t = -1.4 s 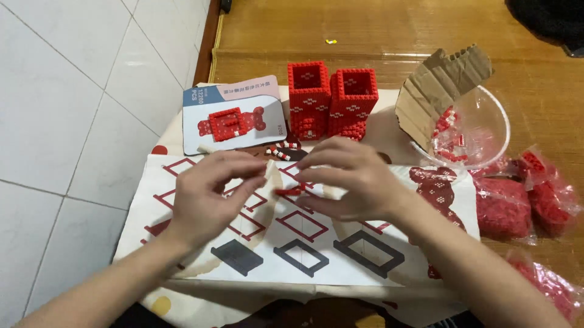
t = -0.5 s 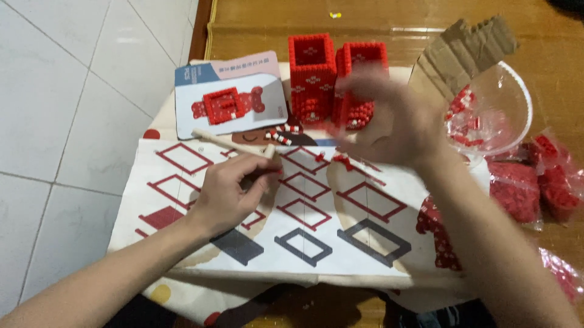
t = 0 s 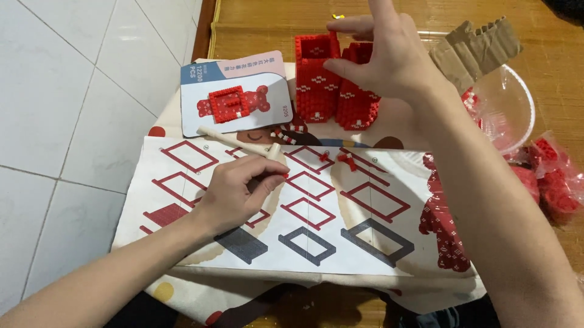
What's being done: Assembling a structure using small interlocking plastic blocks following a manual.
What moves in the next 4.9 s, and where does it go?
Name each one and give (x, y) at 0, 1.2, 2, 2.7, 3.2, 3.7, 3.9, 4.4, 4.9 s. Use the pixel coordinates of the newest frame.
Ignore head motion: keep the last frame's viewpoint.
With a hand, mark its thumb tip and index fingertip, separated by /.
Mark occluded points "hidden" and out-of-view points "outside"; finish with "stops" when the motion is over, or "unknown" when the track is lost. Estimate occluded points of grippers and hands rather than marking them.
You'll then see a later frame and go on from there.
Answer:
red block frame layer with white corner: (318, 47) (372, 100) (432, 101) (422, 106) (418, 107) (413, 106) (418, 107) (412, 107) (418, 107)
small red brick: (286, 175) (313, 109) (414, 83) (405, 88) (399, 90) stops
left hand: (281, 178)/(287, 172) (317, 125)/(319, 103) (405, 88)/(411, 80) (393, 91)/(409, 78) (388, 93)/(404, 82) (386, 90)/(400, 81) (391, 90)/(407, 83) (385, 88)/(399, 85) (389, 91)/(407, 80)
right hand: (328, 67)/(348, 4) (371, 102)/(366, 90) (420, 100)/(418, 89) (414, 100)/(413, 92) (411, 102)/(407, 96) (400, 100)/(404, 91) (404, 101)/(405, 93) (400, 101)/(405, 94) (404, 100)/(409, 95)

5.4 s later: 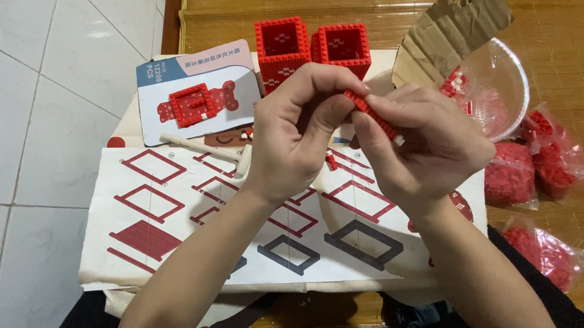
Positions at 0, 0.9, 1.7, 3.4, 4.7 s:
red block frame layer with white corner: (374, 117) (314, 61) (272, 38) hidden outside
left hand: (348, 97)/(360, 91) (275, 53)/(288, 49) (259, 60)/(247, 31) (403, 102)/(438, 83) (398, 61)/(418, 45)
right hand: (360, 111)/(370, 101) (341, 82)/(345, 45) (320, 75)/(297, 16) unknown

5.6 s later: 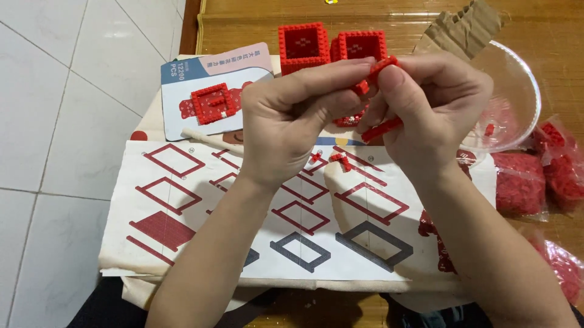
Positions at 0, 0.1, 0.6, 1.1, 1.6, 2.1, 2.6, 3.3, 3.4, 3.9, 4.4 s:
red block frame layer with white corner: (385, 93) (385, 93) (383, 100) (376, 101) (356, 92) (329, 95) (349, 80) (323, 53) (311, 45) (298, 37) (300, 40)
small red brick: (362, 87) (364, 87) (364, 88) (361, 88) (333, 80) hidden hidden hidden hidden hidden hidden
left hand: (359, 101)/(362, 75) (356, 98)/(361, 73) (354, 100)/(356, 80) (352, 97)/(352, 87) (335, 89)/(294, 98) (325, 89)/(289, 94) (320, 87)/(303, 53) (314, 82)/(298, 36) (304, 73)/(289, 32) (283, 55)/(274, 23) (290, 74)/(264, 17)
right hand: (385, 70)/(383, 75) (388, 72)/(383, 77) (385, 78)/(384, 85) (381, 84)/(382, 84) (361, 86)/(367, 78) (336, 85)/(338, 73) (367, 64)/(361, 58) (312, 68)/(314, 68) (308, 67)/(308, 50) (320, 69)/(309, 35) (324, 69)/(319, 28)

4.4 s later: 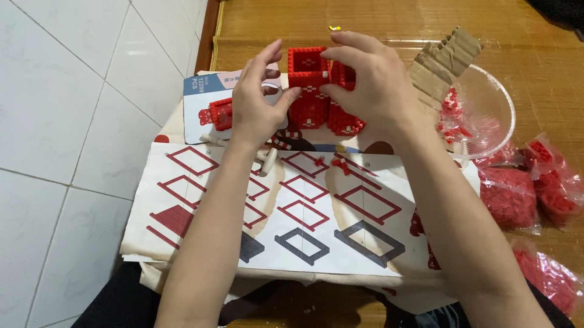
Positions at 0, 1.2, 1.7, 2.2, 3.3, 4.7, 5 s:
red block frame layer with white corner: (308, 61) hidden hidden (428, 0) (329, 90) (352, 65) (373, 55)
small red brick: hidden hidden hidden hidden hidden (296, 96) (309, 157)
left hand: (299, 88)/(280, 42) (440, 117)/(457, 103) (444, 113)/(463, 103) (340, 77)/(362, 63) (308, 100)/(296, 86) (308, 116)/(302, 101) (308, 164)/(314, 153)
right hand: (328, 85)/(324, 52) outside outside outside (299, 98)/(300, 82) (350, 51)/(355, 57) (359, 56)/(375, 48)

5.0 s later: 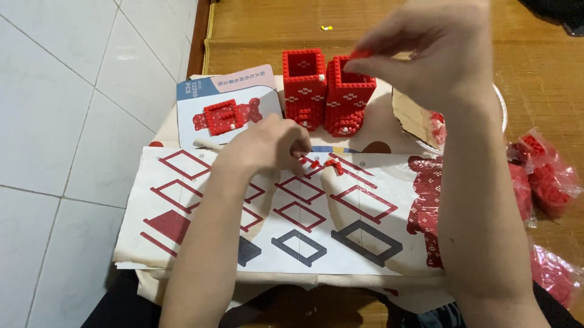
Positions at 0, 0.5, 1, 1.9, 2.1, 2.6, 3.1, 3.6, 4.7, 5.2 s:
red block frame layer with white corner: (361, 56) (303, 69) (299, 64) (300, 66) (299, 67) (299, 67) (329, 68) (321, 76) (306, 73) (304, 74)
short red studded block piece: hidden hidden (225, 52) (215, 45) (214, 48) (223, 48) (274, 63) (286, 71) (269, 78) hidden
left hand: (302, 166)/(307, 155) (280, 81)/(283, 68) (223, 56)/(220, 41) (206, 43)/(223, 40) (204, 45)/(222, 40) (217, 47)/(227, 40) (264, 68)/(272, 46) (281, 75)/(286, 56) (265, 79)/(277, 74) (273, 79)/(283, 74)
right hand: (348, 58)/(363, 49) (284, 91)/(285, 77) (297, 77)/(299, 70) (299, 89)/(299, 74) (297, 82)/(301, 73) (296, 78)/(300, 70) (347, 64)/(325, 29) (345, 72)/(323, 49) (315, 102)/(321, 32) (312, 97)/(319, 23)

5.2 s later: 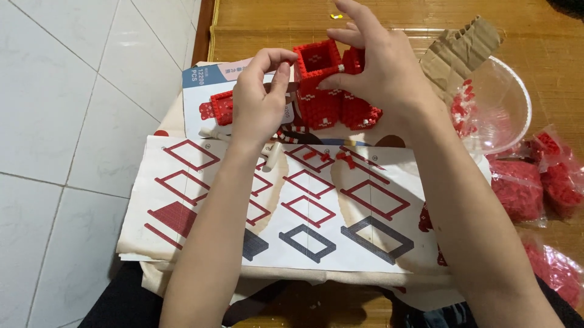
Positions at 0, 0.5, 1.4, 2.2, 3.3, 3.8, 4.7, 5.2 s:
red block frame layer with white corner: (318, 59) (321, 61) (319, 56) (321, 59) (333, 47) (397, 43) (426, 107) (418, 100)
short red studded block piece: hidden hidden hidden hidden hidden (349, 43) (373, 92) (369, 86)
left hand: (285, 64)/(296, 59) (291, 61)/(300, 55) (297, 55)/(305, 43) (299, 58)/(305, 47) (319, 40)/(330, 34) (358, 56)/(354, 29) (375, 110)/(375, 69) (362, 97)/(365, 68)
right hand: (326, 84)/(337, 3) (330, 83)/(334, 38) (341, 62)/(327, 48) (339, 66)/(334, 39) (331, 55)/(356, 80) (388, 29)/(387, 18) (406, 96)/(425, 68) (390, 92)/(417, 70)

